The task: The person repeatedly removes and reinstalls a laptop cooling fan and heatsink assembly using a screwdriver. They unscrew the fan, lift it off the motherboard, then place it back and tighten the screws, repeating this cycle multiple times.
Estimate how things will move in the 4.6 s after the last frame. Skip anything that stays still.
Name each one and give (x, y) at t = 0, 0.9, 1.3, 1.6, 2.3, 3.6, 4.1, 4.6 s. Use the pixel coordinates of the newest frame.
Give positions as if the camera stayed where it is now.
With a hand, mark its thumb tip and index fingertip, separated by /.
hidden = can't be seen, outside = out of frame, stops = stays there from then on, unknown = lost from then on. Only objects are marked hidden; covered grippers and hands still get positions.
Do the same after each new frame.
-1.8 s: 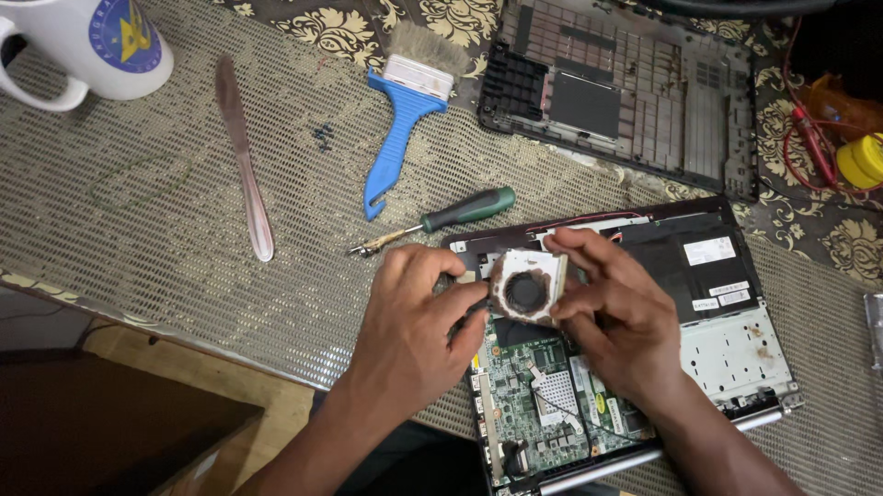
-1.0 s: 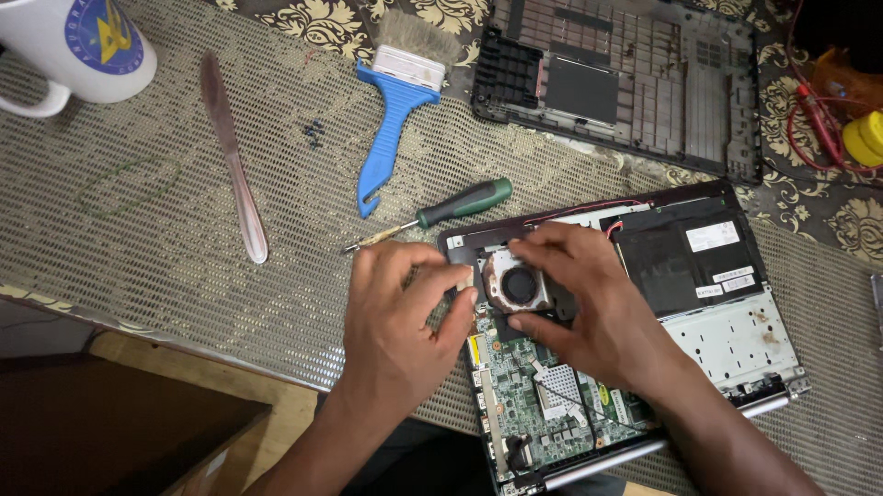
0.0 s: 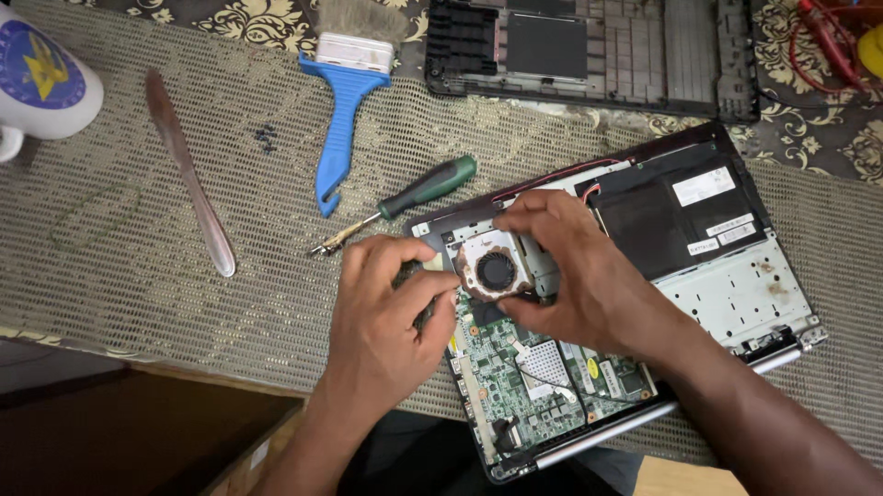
left hand: (446, 284)/(454, 281) (438, 299)/(454, 286) (456, 297)/(464, 292) (470, 312)/(469, 298) (484, 301)/(476, 278) (436, 292)/(449, 273) (463, 294)/(456, 280) (416, 278)/(427, 267)
right hand: (505, 307)/(499, 225) (514, 299)/(502, 199) (514, 294)/(496, 221) (520, 294)/(496, 221) (530, 295)/(523, 221) (521, 287)/(517, 234) (523, 295)/(508, 229) (524, 296)/(511, 225)

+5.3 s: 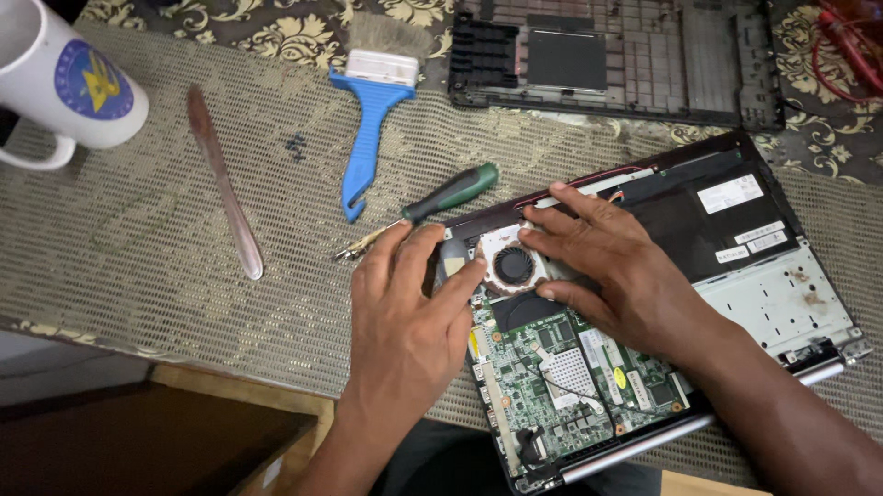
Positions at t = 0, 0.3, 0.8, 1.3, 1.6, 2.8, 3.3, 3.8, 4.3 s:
laptop cooling fan, black and silver: (510, 262) (522, 263) (515, 286) (525, 295) (531, 304) (506, 264) (520, 265) stops
left hand: (458, 293)/(479, 263) (472, 283)/(491, 262) (486, 298)/(480, 287) (501, 313)/(493, 295) (525, 344)/(507, 312) (469, 287)/(464, 270) (478, 287)/(470, 250) (479, 289)/(475, 247) (489, 294)/(479, 246)
right hand: (544, 294)/(524, 234) (549, 299)/(538, 227) (546, 277)/(542, 241) (549, 298)/(535, 274) (553, 320)/(554, 268) (539, 291)/(543, 231) (535, 304)/(543, 220) (535, 309)/(542, 248) (551, 300)/(552, 257)

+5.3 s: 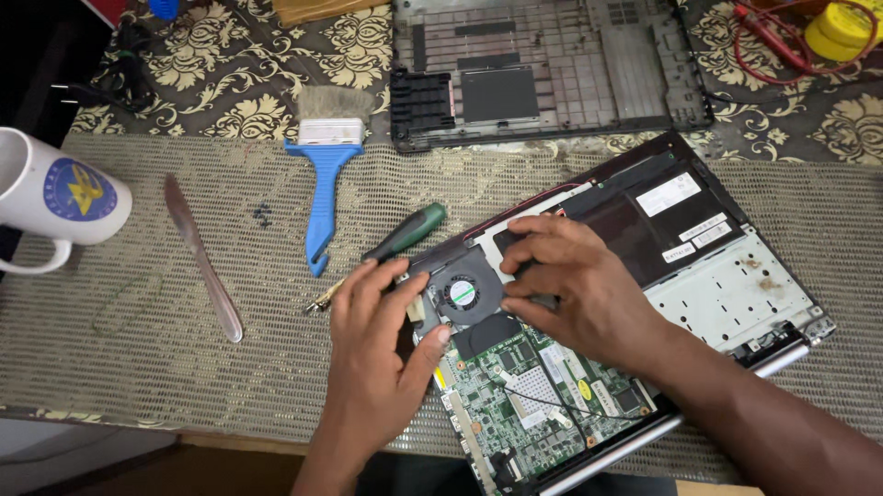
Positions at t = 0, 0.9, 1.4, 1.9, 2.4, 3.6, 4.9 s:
laptop cooling fan, black and silver: (465, 291) (467, 307) (440, 307) (441, 307) (446, 303) (465, 293) (465, 292)
left hand: (443, 329)/(423, 278) (437, 334)/(420, 299) (398, 330)/(390, 325) (416, 337)/(399, 351) (435, 343)/(414, 351) (453, 329)/(449, 320) (458, 330)/(443, 315)
right hand: (498, 310)/(506, 300) (506, 325)/(508, 293) (524, 272)/(523, 262) (503, 305)/(504, 289) (504, 312)/(476, 282) (514, 290)/(489, 271) (517, 284)/(487, 270)

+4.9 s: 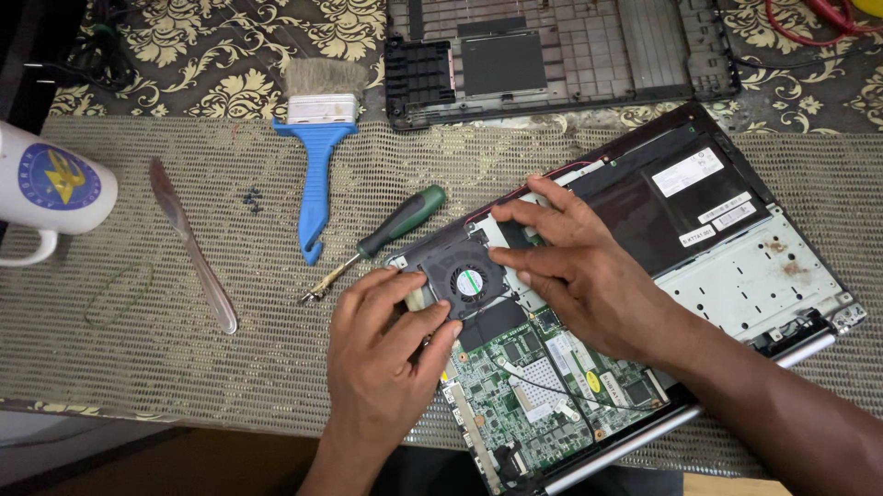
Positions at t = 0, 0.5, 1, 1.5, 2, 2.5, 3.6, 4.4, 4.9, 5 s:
laptop cooling fan, black and silver: (466, 280) (465, 280) (463, 282) (461, 289) (467, 302) (469, 308) (490, 272) (469, 293) (486, 296) (486, 296)
left hand: (460, 319)/(443, 305) (457, 317)/(442, 306) (434, 313)/(428, 292) (413, 309)/(415, 282) (430, 315)/(416, 274) (429, 322)/(423, 286) (455, 331)/(447, 331) (431, 319)/(430, 300) (441, 334)/(441, 320) (450, 340)/(443, 321)
right hand: (522, 271)/(490, 256) (521, 274)/(487, 253) (515, 286)/(486, 246) (511, 292)/(483, 244) (505, 297)/(478, 241) (501, 299)/(477, 255) (513, 282)/(520, 256) (511, 278)/(484, 273) (521, 274)/(513, 273) (515, 276)/(513, 271)

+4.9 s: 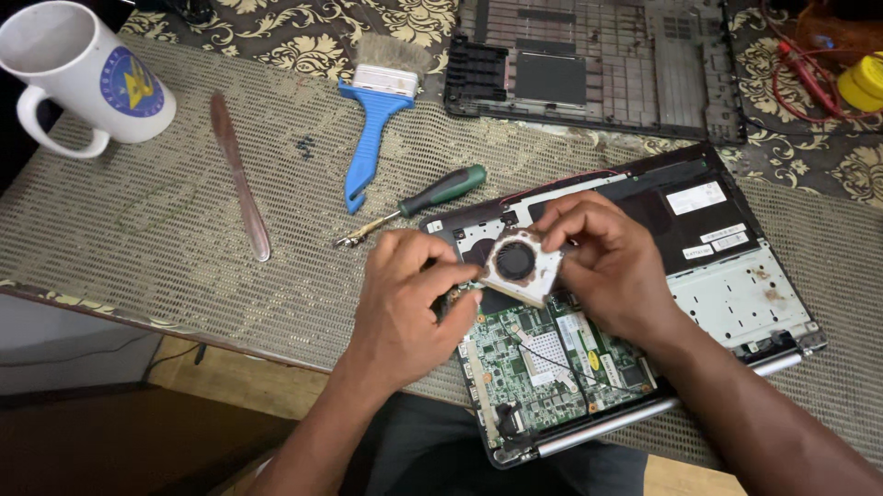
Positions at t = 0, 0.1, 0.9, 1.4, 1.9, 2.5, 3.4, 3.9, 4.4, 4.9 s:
laptop cooling fan, black and silver: (520, 265) (521, 264) (505, 269) (508, 267) (509, 270) (516, 272) (533, 281) (533, 281) (539, 280) (518, 237)
opened laptop with exposed motherboard: (613, 299) (613, 299) (613, 299) (613, 299) (613, 299) (613, 299) (614, 299) (619, 314) (637, 334) (637, 334)
left hand: (475, 290)/(475, 280) (482, 297)/(478, 280) (470, 283)/(468, 281) (468, 287)/(466, 290) (452, 273)/(467, 268) (446, 260)/(443, 219) (440, 251)/(449, 223) (471, 262)/(478, 225) (533, 133)/(542, 128) (498, 169)/(509, 173)
right hand: (550, 256)/(546, 250) (545, 255)/(548, 247) (524, 276)/(521, 219) (525, 270)/(552, 246) (527, 319)/(493, 218) (525, 320)/(520, 237) (692, 200)/(701, 144) (719, 240)/(739, 177) (545, 335)/(540, 249) (535, 257)/(527, 199)

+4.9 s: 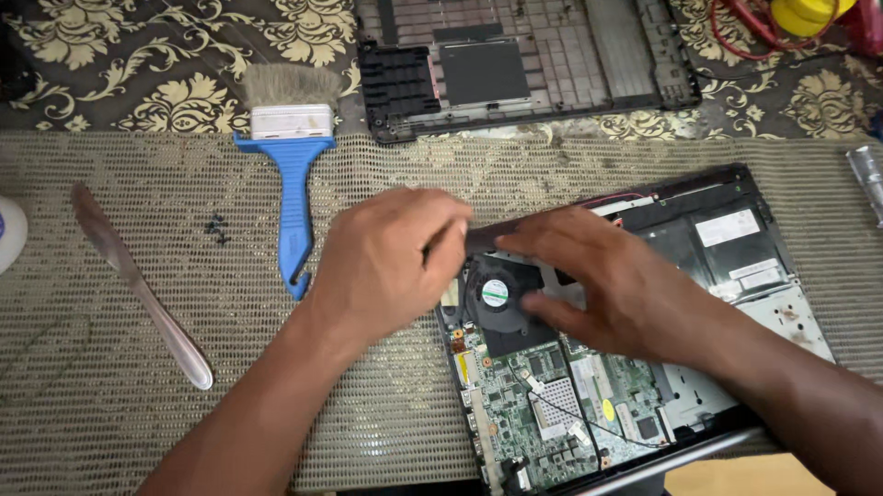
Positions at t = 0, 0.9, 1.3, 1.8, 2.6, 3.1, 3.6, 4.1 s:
laptop cooling fan, black and silver: (501, 293) (503, 283) (502, 283) (510, 283) (516, 282) (525, 276) (534, 278) (534, 279)
left hand: (458, 220)/(471, 217) (467, 265)/(452, 279) (464, 268)/(446, 275) (502, 328)/(491, 261) (517, 326)/(500, 262) (531, 319)/(506, 261) (540, 320)/(517, 268) (537, 312)/(530, 254)
right hand: (523, 306)/(499, 241) (537, 319)/(510, 244) (533, 322)/(511, 236) (553, 313)/(515, 242) (554, 308)/(524, 242) (599, 269)/(522, 238) (561, 253)/(531, 233) (560, 256)/(527, 238)

